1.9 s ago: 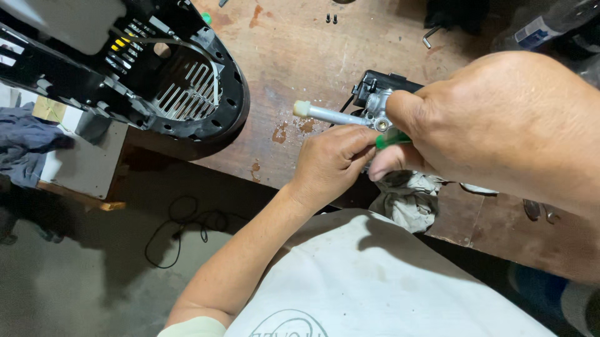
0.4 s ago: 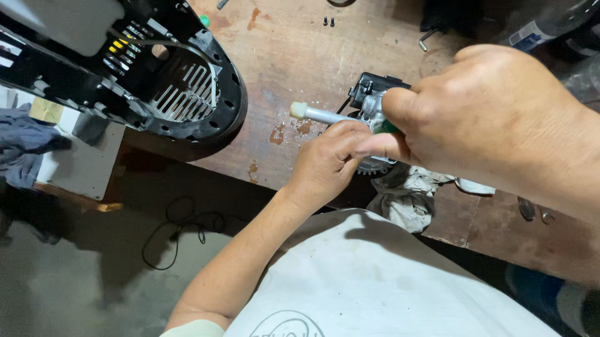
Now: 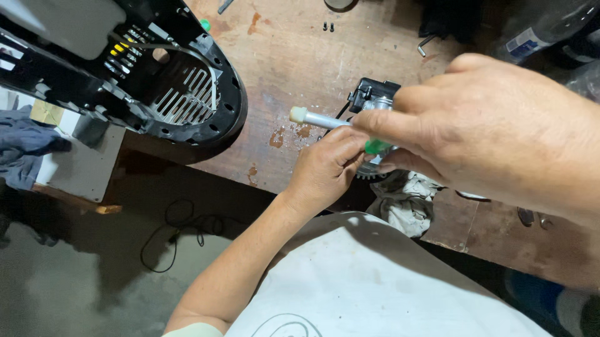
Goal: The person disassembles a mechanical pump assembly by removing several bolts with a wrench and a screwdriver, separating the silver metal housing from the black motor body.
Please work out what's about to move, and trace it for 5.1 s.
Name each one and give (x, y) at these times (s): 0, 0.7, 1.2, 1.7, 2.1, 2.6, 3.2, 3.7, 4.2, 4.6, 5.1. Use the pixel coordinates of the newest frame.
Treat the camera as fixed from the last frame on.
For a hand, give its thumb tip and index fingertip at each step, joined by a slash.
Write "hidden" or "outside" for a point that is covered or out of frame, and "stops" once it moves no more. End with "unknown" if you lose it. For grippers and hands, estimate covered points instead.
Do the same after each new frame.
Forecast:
green-handled screwdriver: (377, 146) (374, 143) (384, 132) (415, 117) (419, 141) (424, 166) (428, 190) (403, 258) (344, 172) (384, 197) (403, 189)
small black screw: (325, 26) (325, 26) (325, 26) (325, 26) (325, 26) (325, 26) (325, 26) (325, 55) (326, 98) (326, 151) (323, 145)
left hand: (366, 151)/(373, 140) (364, 150)/(374, 145) (363, 150)/(373, 144) (350, 135)/(351, 129) (336, 130)/(324, 121) (343, 136)/(329, 123) (327, 68)/(331, 71) (327, 34)/(329, 36) (314, 113)/(321, 111) (321, 156)/(338, 146) (322, 146)/(339, 146)
right hand: (398, 146)/(389, 136) (406, 143)/(400, 133) (366, 136)/(395, 124) (379, 96)/(370, 81) (372, 114)/(347, 130) (383, 101)/(353, 105) (461, 209)/(460, 225) (428, 242)/(417, 237) (318, 158)/(332, 142) (369, 170)/(374, 161) (393, 174)/(401, 171)

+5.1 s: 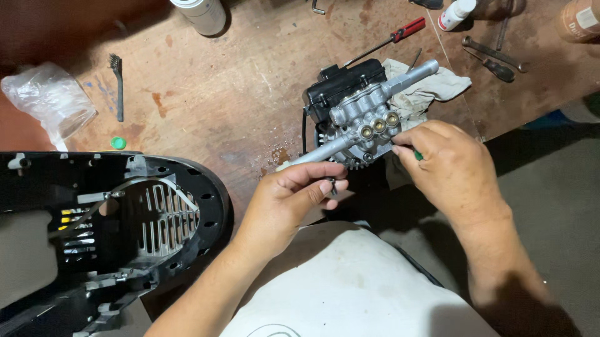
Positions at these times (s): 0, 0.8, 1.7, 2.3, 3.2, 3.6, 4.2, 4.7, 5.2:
green-handled screwdriver: (418, 155) (457, 122) (502, 31) (367, 93) (357, 107) (359, 97) (356, 107) (355, 117) (365, 106)
left hand: (330, 185)/(341, 170) (335, 135)/(333, 140) (338, 133)/(335, 128) (327, 140)/(340, 124) (351, 122)/(353, 119) (351, 122)/(351, 120) (349, 122)/(352, 125) (348, 122)/(350, 123) (346, 121)/(351, 102)
right hand: (398, 149)/(404, 142) (421, 129)/(416, 109) outside/(467, 16) (372, 62)/(330, 80) (390, 112)/(398, 67) (361, 122)/(410, 51) (361, 121)/(411, 60) (388, 95)/(363, 92) (363, 128)/(318, 118)

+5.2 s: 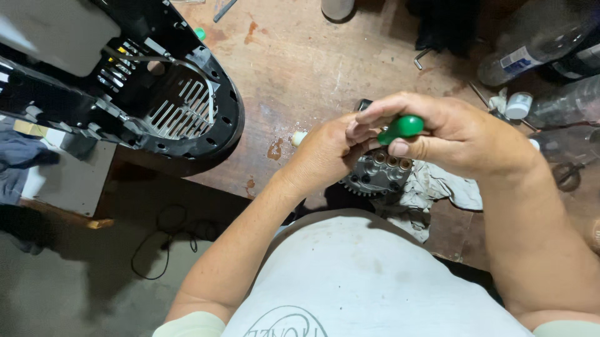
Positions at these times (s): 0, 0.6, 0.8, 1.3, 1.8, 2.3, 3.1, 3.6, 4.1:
left hand: (377, 141)/(392, 130) (472, 105)/(460, 120) (465, 110)/(459, 125) (466, 102)/(410, 122) (445, 109)/(393, 134) (466, 116)/(405, 137) (435, 95)/(415, 135) (444, 114)/(427, 153) (500, 220)/(440, 223)
right hand: (387, 143)/(363, 111) (407, 162)/(408, 131) (393, 169)/(398, 126) (384, 169)/(394, 137) (381, 167)/(390, 131) (384, 165)/(392, 134) (387, 168)/(395, 126) (381, 167)/(393, 131) (458, 162)/(447, 122)

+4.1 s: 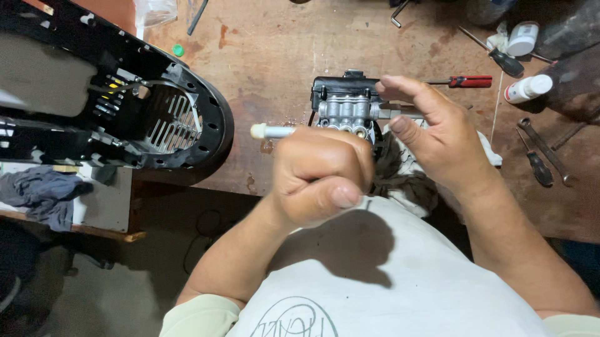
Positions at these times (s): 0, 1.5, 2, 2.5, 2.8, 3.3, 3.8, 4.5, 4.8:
green-handled screwdriver: hidden (360, 161) (386, 141) (377, 152) (371, 158) (380, 141) (373, 146) (359, 159) (372, 153)
left hand: (354, 181)/(345, 192) (369, 197)/(366, 148) (398, 182)/(382, 164) (385, 180)/(383, 171) (381, 174)/(377, 173) (374, 172)/(372, 173) (384, 170)/(380, 169) (384, 169)/(382, 155) (340, 167)/(358, 116)
right hand: (391, 124)/(384, 83) (417, 137)/(411, 84) (383, 161)/(443, 144) (410, 169)/(383, 144) (408, 165)/(396, 149) (365, 171)/(428, 143) (399, 144)/(416, 151) (374, 167)/(333, 151) (360, 170)/(360, 144)

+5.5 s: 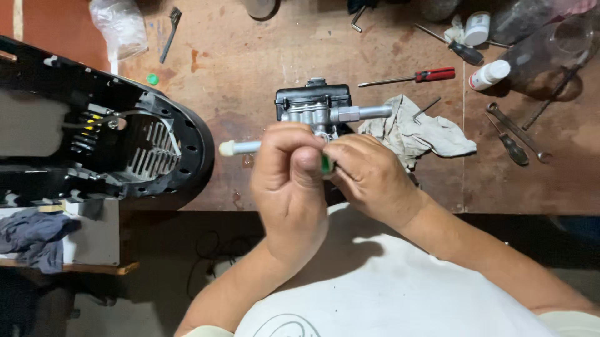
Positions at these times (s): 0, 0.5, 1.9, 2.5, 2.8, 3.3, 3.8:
green-handled screwdriver: (325, 164) hidden (484, 111) stops
dirty white rag: (418, 134) (418, 134) (393, 155) (408, 149) (380, 165) (341, 189) (333, 193)
thin dark hex key: (427, 109) (427, 109) (442, 103) (426, 160) (397, 169) (371, 186) (361, 187)
left hand: (321, 149)/(337, 152) (357, 148)/(348, 175) (383, 173)/(393, 156) (408, 170)/(414, 150) (369, 189)/(380, 180) (312, 183)/(302, 184) (297, 176)/(296, 192)
right hand: (329, 166)/(325, 159) (328, 166)/(334, 153) (417, 115)/(425, 115) (428, 163)/(424, 162) (420, 169)/(413, 172) (394, 186)/(385, 187) (383, 184)/(378, 186)

